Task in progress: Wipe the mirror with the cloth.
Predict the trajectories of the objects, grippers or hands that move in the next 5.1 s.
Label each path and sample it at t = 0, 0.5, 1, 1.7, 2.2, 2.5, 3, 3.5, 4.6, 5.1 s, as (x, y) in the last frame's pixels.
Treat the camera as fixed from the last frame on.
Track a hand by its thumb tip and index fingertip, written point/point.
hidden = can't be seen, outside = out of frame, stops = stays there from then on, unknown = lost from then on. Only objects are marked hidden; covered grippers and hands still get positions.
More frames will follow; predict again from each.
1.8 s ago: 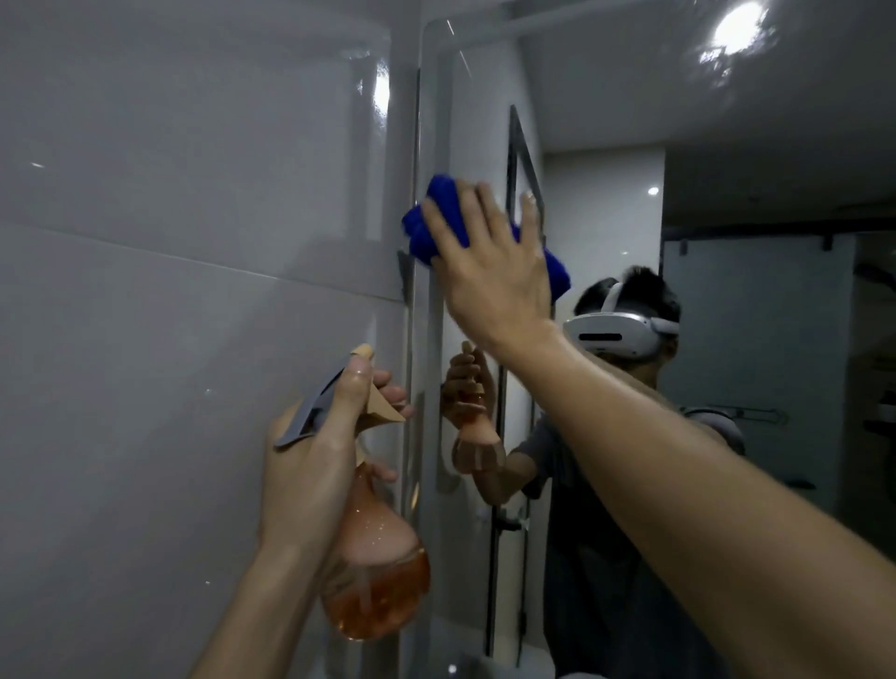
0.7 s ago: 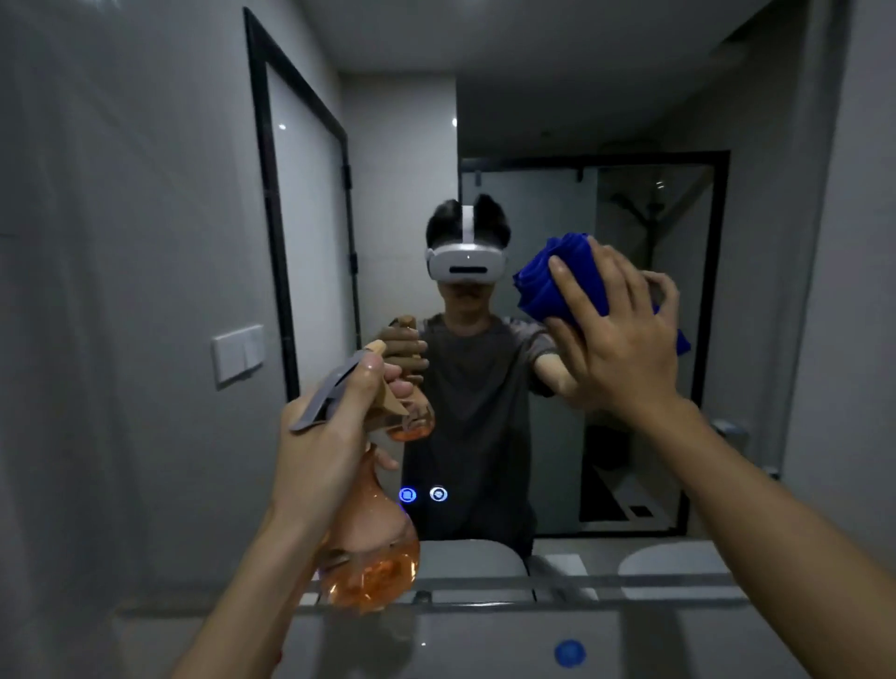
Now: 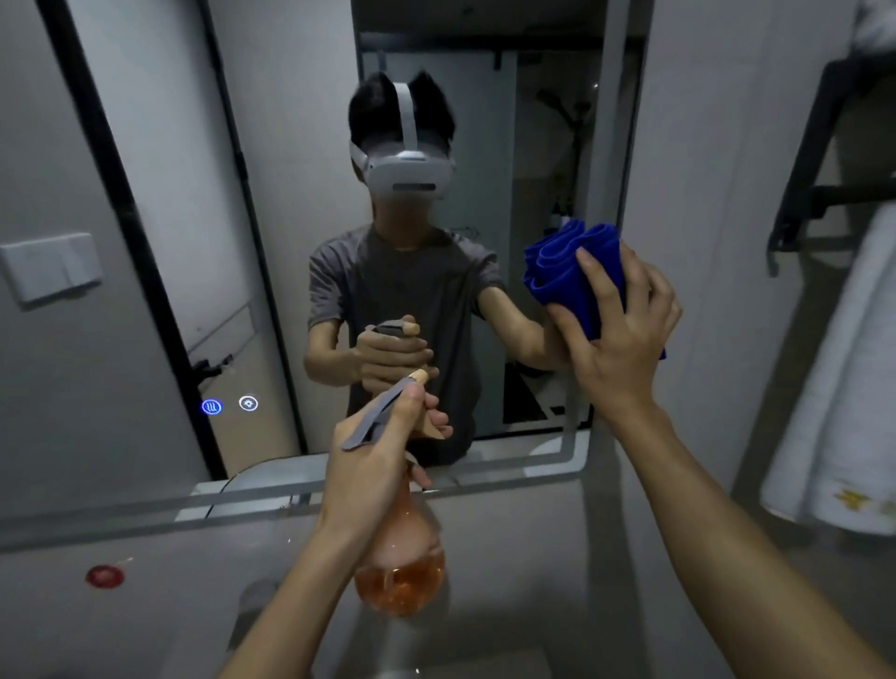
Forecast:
blue cleaning cloth: (581, 277) (587, 265) (486, 452) (445, 477) (452, 199) (377, 463) (396, 353) (309, 320) (335, 487) (174, 228)
orange spray bottle of cleaner: (399, 532) (408, 528) (393, 552) (363, 546) (285, 542) (241, 569) (164, 654) (14, 635) outside outside
left hand: (416, 388)/(437, 397) (428, 391)/(450, 395) (404, 418)/(427, 418) (370, 417)/(394, 418) (284, 404)/(308, 409) (236, 419)/(272, 416) (183, 471)/(219, 483) (46, 445)/(98, 440) (1, 434)/(51, 430) outside
right hand: (560, 294)/(592, 246) (560, 265)/(604, 219) (475, 474)/(452, 443) (432, 496)/(408, 466) (418, 202)/(444, 153) (365, 485)/(328, 457) (373, 373)/(374, 327) (283, 345)/(281, 294) (334, 503)/(279, 487) (180, 251)/(137, 182)

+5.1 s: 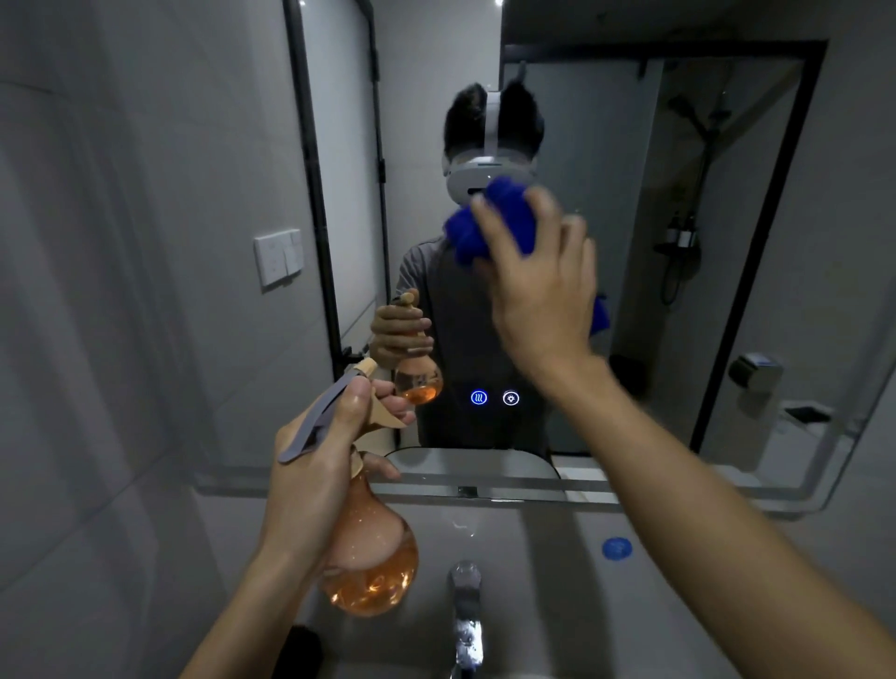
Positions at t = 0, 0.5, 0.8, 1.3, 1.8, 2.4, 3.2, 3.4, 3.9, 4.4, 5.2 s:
blue cleaning cloth: (508, 238) (528, 472) (593, 435) (491, 468) (633, 197) (468, 490) (480, 187) (478, 189) (377, 331) (376, 336) (364, 465)
orange spray bottle of cleaner: (367, 529) (348, 529) (373, 522) (352, 565) (369, 538) (344, 558) (246, 578) (250, 580) (245, 542) (207, 537) (170, 548)
left hand: (358, 380)/(397, 385) (340, 389)/(375, 391) (373, 388)/(404, 387) (366, 425)/(388, 422) (378, 400)/(406, 401) (358, 424)/(382, 422) (290, 431)/(316, 442) (291, 429)/(317, 445) (268, 401)/(295, 404) (224, 401)/(256, 399) (182, 411)/(217, 408)
right hand: (503, 258)/(492, 197) (527, 491)/(497, 458) (577, 445)/(582, 405) (477, 483)/(449, 453) (611, 209)/(631, 148) (453, 530)/(420, 484) (464, 210)/(466, 144) (461, 210)/(465, 146) (364, 349)/(351, 306) (363, 353)/(340, 316) (351, 488)/(307, 466)

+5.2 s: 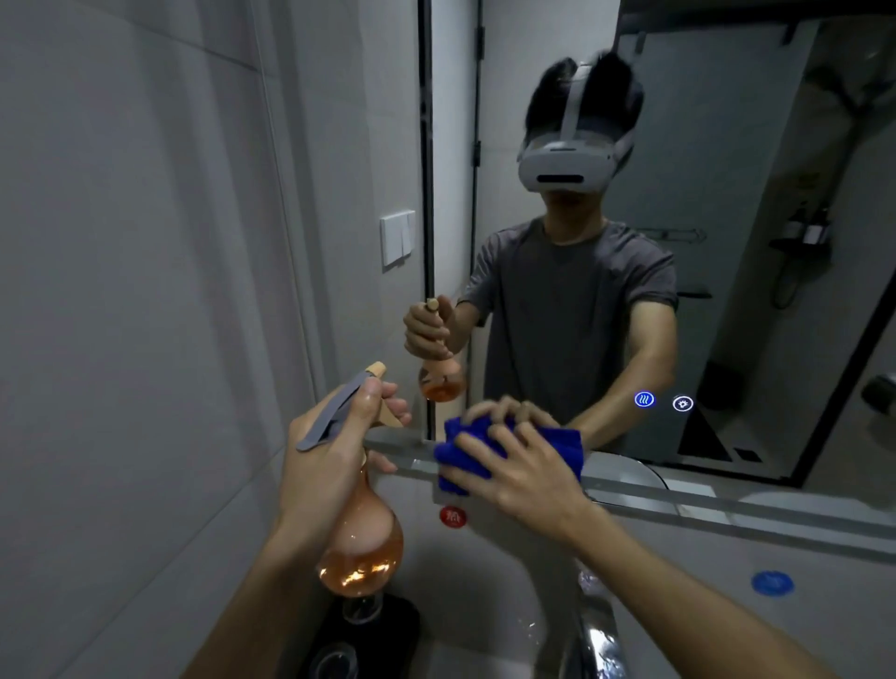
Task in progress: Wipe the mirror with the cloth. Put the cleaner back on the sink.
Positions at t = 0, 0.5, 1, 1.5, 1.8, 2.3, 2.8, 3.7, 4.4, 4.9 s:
blue cleaning cloth: (501, 456) (506, 297) (513, 410) (444, 264) (368, 379) (381, 254) (369, 446) (535, 412) outside outside
orange spray bottle of cleaner: (361, 521) (353, 516) (299, 569) (265, 551) (237, 531) (236, 517) (220, 516) (387, 567) outside outside
left hand: (371, 386)/(395, 386) (362, 380)/(384, 385) (312, 419)/(334, 437) (268, 406)/(291, 398) (230, 388)/(263, 380) (227, 375)/(257, 366) (201, 374)/(236, 368) (405, 394)/(432, 392) outside/(258, 676) outside
right hand: (485, 478)/(445, 450) (485, 312)/(478, 258) (504, 422)/(479, 376) (422, 269)/(420, 212) (362, 400)/(324, 351) (366, 273)/(354, 205) (364, 475)/(324, 446) (526, 395)/(532, 340) outside/(395, 644) outside

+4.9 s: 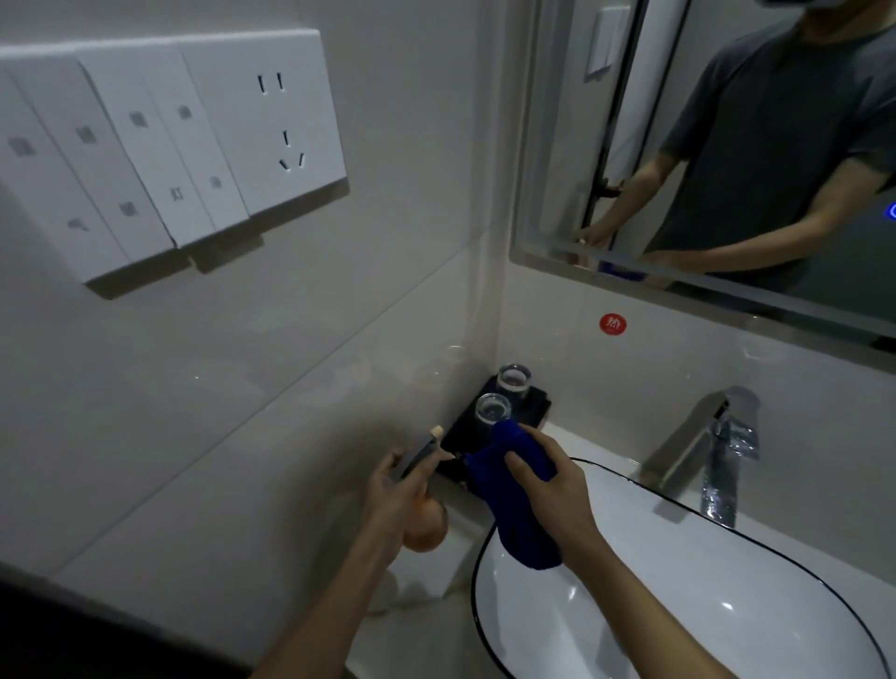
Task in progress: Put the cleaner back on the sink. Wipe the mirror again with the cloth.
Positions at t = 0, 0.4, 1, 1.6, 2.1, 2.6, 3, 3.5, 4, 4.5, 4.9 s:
blue cleaning cloth: (515, 490) (535, 505) (528, 511) (623, 494) (818, 484) (878, 440) (884, 474) outside outside hidden hidden
orange spray bottle of cleaner: (424, 507) (454, 509) (443, 513) (456, 518) hidden hidden hidden hidden hidden hidden hidden
left hand: (439, 459)/(428, 458) (454, 496)/(464, 476) (438, 497)/(451, 483) (485, 475)/(503, 452) (830, 503)/outside (843, 390)/(839, 379) (814, 421)/(871, 439) outside outside unknown
right hand: (514, 456)/(519, 425) (531, 469)/(535, 442) (526, 473)/(532, 450) (631, 440)/(623, 433) (837, 411)/(770, 421) outside outside outside outside unknown

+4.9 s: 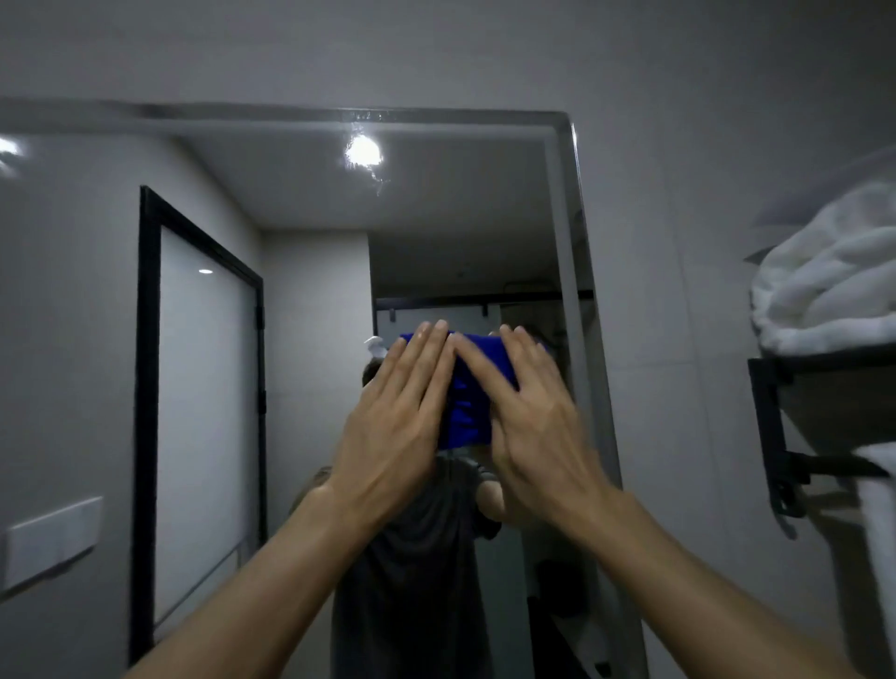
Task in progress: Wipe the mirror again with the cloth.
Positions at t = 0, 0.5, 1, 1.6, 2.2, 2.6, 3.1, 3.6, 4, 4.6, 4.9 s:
blue cleaning cloth: (466, 388) (474, 224) (500, 136) (526, 252) (562, 563) outside outside outside (437, 458) (424, 191) (415, 138)
left hand: (444, 409)/(443, 341) (466, 224)/(453, 158) (499, 138)/(485, 74) (522, 265)/(512, 202) (547, 596)/(540, 529) outside outside outside (395, 489)/(407, 419) (400, 202)/(402, 130) (389, 145)/(391, 74)
right hand: (485, 400)/(473, 333) (482, 220)/(478, 165) (511, 130)/(511, 75) (534, 260)/(537, 204) (578, 579)/(581, 523) outside outside outside (459, 469)/(450, 416) (441, 206)/(429, 131) (424, 160)/(423, 76)

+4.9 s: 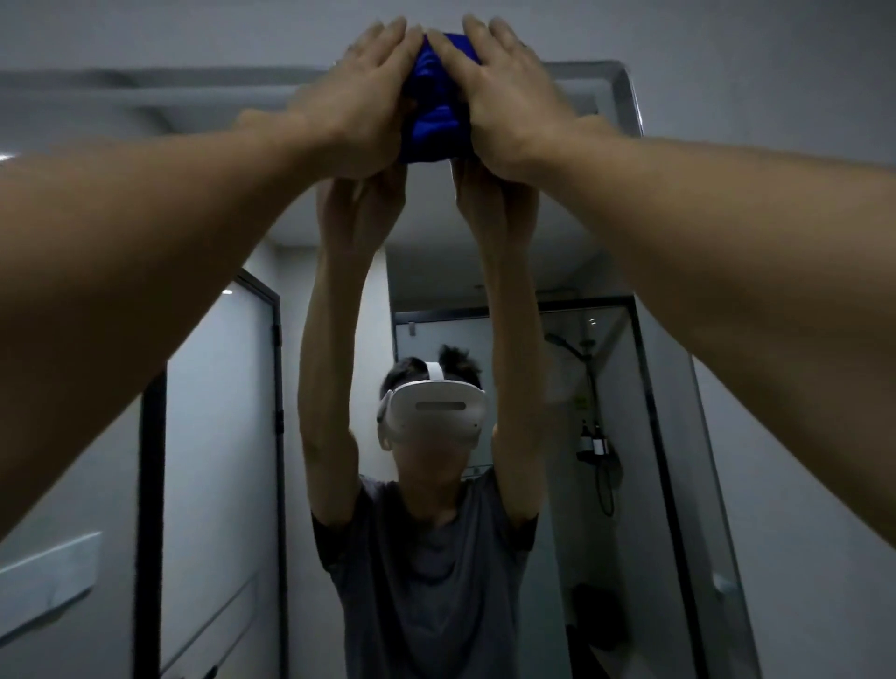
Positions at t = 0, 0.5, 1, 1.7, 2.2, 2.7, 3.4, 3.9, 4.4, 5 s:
blue cleaning cloth: (437, 98) (377, 101) (296, 121) (296, 391) outside outside outside outside (143, 602) (158, 228)
left hand: (405, 106)/(405, 17) (345, 115)/(340, 18) (261, 130)/(249, 44) (258, 446)/(251, 346) outside/(259, 674) outside outside outside (78, 662)/(100, 556) (117, 248)/(105, 136)
right hand: (449, 124)/(445, 17) (387, 130)/(383, 24) (309, 147)/(292, 44) (342, 424)/(294, 339) outside outside outside outside (180, 635)/(141, 551) (200, 256)/(136, 149)

